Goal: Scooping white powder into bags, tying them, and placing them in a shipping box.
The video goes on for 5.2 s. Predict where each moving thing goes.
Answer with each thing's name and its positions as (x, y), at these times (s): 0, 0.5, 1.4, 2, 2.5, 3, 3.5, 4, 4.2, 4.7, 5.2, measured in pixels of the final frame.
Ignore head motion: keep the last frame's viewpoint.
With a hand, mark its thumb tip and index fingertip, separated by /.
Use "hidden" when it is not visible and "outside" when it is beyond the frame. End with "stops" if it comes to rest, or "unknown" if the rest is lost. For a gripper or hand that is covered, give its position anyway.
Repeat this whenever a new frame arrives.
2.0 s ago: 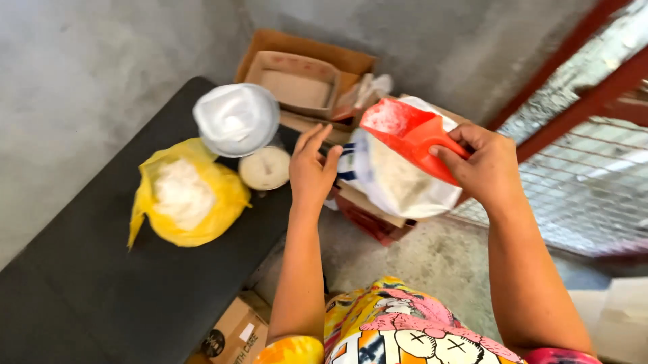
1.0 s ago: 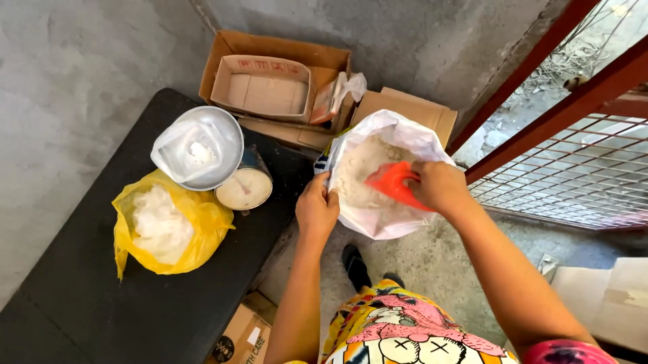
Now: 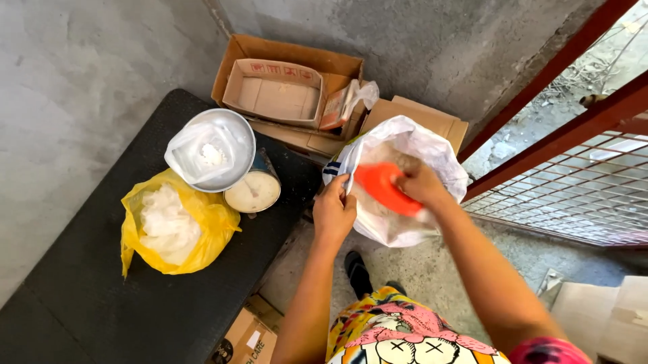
red plastic scoop: (386, 187) (405, 186) (380, 170) (414, 200) (403, 235) (240, 205) (200, 178) (188, 181) (190, 176) (266, 190) (444, 199)
left hand: (352, 197)/(346, 178) (356, 194)/(348, 176) (359, 197)/(352, 178) (366, 209)/(351, 189) (338, 245)/(326, 226) (178, 220)/(164, 205) (189, 188)/(184, 173) (189, 201)/(179, 175) (182, 202)/(170, 176) (183, 202)/(165, 184) (361, 183)/(344, 158)
right hand: (395, 179)/(398, 183) (413, 195)/(423, 191) (384, 179)/(392, 174) (428, 216)/(439, 211) (426, 254)/(440, 240) (258, 212)/(277, 200) (212, 171)/(216, 166) (201, 179)/(206, 173) (205, 181)/(213, 172) (284, 204)/(299, 193) (460, 208)/(477, 199)

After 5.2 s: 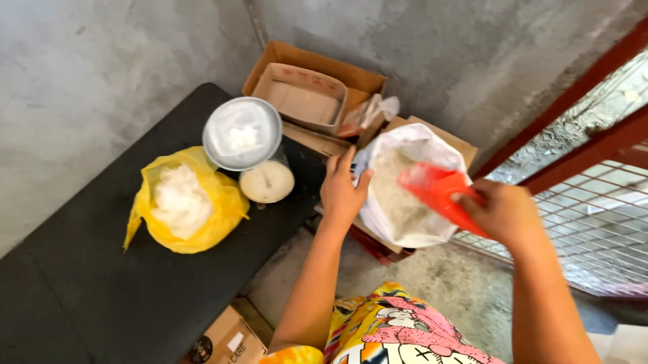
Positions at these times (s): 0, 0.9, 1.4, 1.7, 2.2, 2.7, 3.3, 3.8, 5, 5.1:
red plastic scoop: (441, 192) (394, 177) (388, 172) (386, 173) (417, 190) (389, 204) (245, 168) (219, 154) (334, 172) (370, 182)
left hand: (369, 170)/(356, 148) (363, 182)/(356, 168) (363, 179)/(356, 165) (363, 179)/(355, 165) (364, 184)/(353, 170) (325, 205)/(313, 190) (217, 183)/(214, 165) (212, 163)/(209, 142) (280, 183)/(272, 162) (302, 187)/(293, 165)
right hand: (456, 199)/(470, 194) (401, 185)/(411, 182) (393, 179)/(402, 175) (395, 182)/(404, 177) (435, 204)/(444, 200) (414, 210)/(424, 202) (254, 172)/(268, 161) (225, 145)/(228, 145) (350, 180)/(361, 175) (382, 186)/(397, 183)

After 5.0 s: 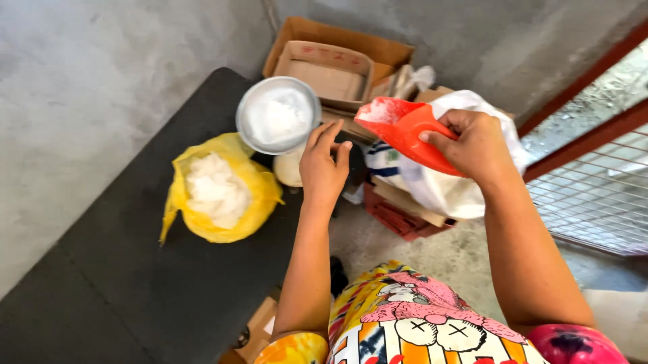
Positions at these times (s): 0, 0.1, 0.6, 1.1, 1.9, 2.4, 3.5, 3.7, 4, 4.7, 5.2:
red plastic scoop: (407, 130) (446, 140) (459, 164) (443, 148) (441, 141) (470, 162) (290, 126) (278, 121) (272, 114) (411, 118) (448, 166)
left hand: (349, 145)/(341, 122) (372, 148)/(363, 125) (416, 160)/(402, 140) (413, 150)/(402, 141) (423, 151)/(412, 139) (424, 156)/(412, 144) (262, 156)/(255, 136) (263, 146)/(259, 127) (256, 139)/(254, 121) (350, 131)/(344, 112) (383, 142)/(379, 140)
right hand: (426, 137)/(437, 133) (461, 143)/(475, 140) (466, 171)/(477, 168) (449, 158)/(458, 152) (448, 150)/(453, 141) (484, 175)/(496, 172) (305, 133)/(315, 124) (290, 121)/(295, 117) (286, 114)/(291, 110) (431, 130)/(446, 120) (458, 173)/(470, 169)

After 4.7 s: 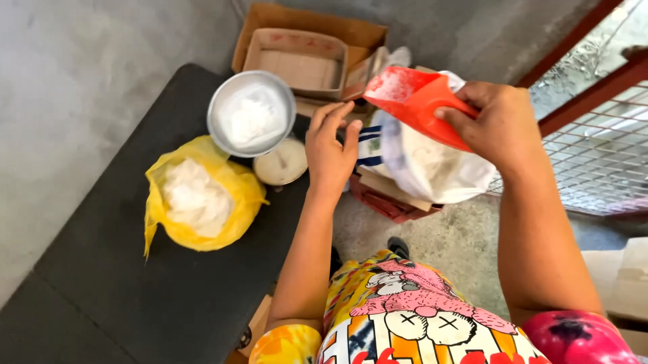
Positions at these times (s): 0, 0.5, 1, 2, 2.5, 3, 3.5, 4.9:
red plastic scoop: (419, 103) (452, 148) (432, 150) (411, 136) (400, 133) (432, 142) (464, 148) (239, 117)
left hand: (356, 123)/(349, 103) (384, 130)/(379, 128) (391, 129)/(386, 131) (391, 126)/(389, 127) (397, 125)/(394, 127) (400, 123)/(396, 125) (398, 133)/(395, 132) (233, 145)/(226, 125)
right hand: (441, 113)/(456, 102) (464, 155)/(474, 149) (439, 150)/(448, 145) (420, 143)/(429, 140) (407, 139)/(415, 137) (446, 151)/(456, 148) (488, 157)/(497, 148) (257, 113)/(257, 110)

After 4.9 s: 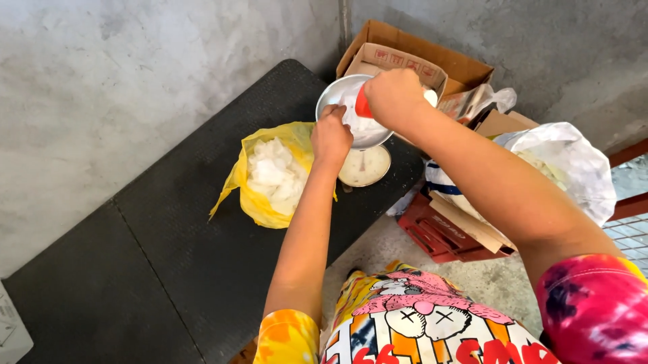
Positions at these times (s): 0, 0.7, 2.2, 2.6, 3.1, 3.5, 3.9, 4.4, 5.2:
red plastic scoop: (364, 102) (438, 121) (542, 229) (546, 217) (550, 213) (536, 211) (522, 201) (520, 194) (508, 189)
left hand: (345, 127)/(344, 107) (381, 120)/(380, 98) (528, 172)/(528, 159) (533, 165)/(534, 162) (538, 161)/(538, 155) (509, 180)/(487, 179) (502, 174)/(485, 178) stops
right hand: (383, 102)/(383, 99) (453, 127)/(466, 119) (548, 236)/(560, 243) (551, 224)/(561, 228) (566, 214)/(571, 218) (548, 218)/(561, 220) (530, 209)/(541, 212) (524, 204)/(536, 207) (515, 195)/(525, 198)

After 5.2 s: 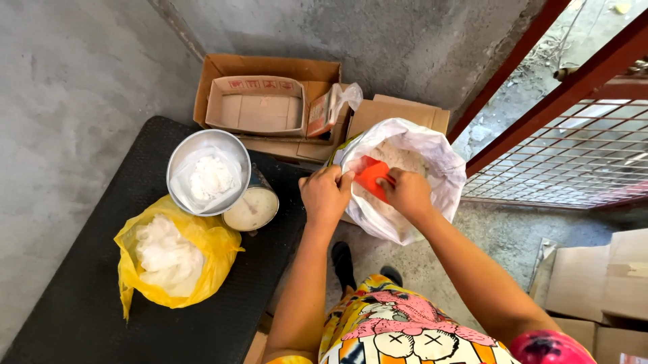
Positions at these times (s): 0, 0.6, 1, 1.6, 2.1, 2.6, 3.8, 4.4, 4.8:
red plastic scoop: (373, 177) (405, 188) (314, 205) (190, 201) (187, 195) (179, 194) (288, 187) (422, 178) (397, 195)
left hand: (352, 174)/(339, 183) (338, 180)/(330, 185) (249, 212)/(244, 221) (167, 225)/(161, 213) (179, 209)/(174, 195) (168, 216)/(161, 196) (239, 220)/(228, 201) (319, 195)/(310, 178) (339, 190)/(314, 170)
right hand: (379, 181)/(389, 180) (426, 202)/(434, 197) (335, 212)/(345, 202) (200, 203)/(220, 193) (193, 185)/(199, 185) (191, 185)/(196, 182) (304, 193)/(316, 198) (441, 188)/(449, 189) (409, 200)/(419, 189)

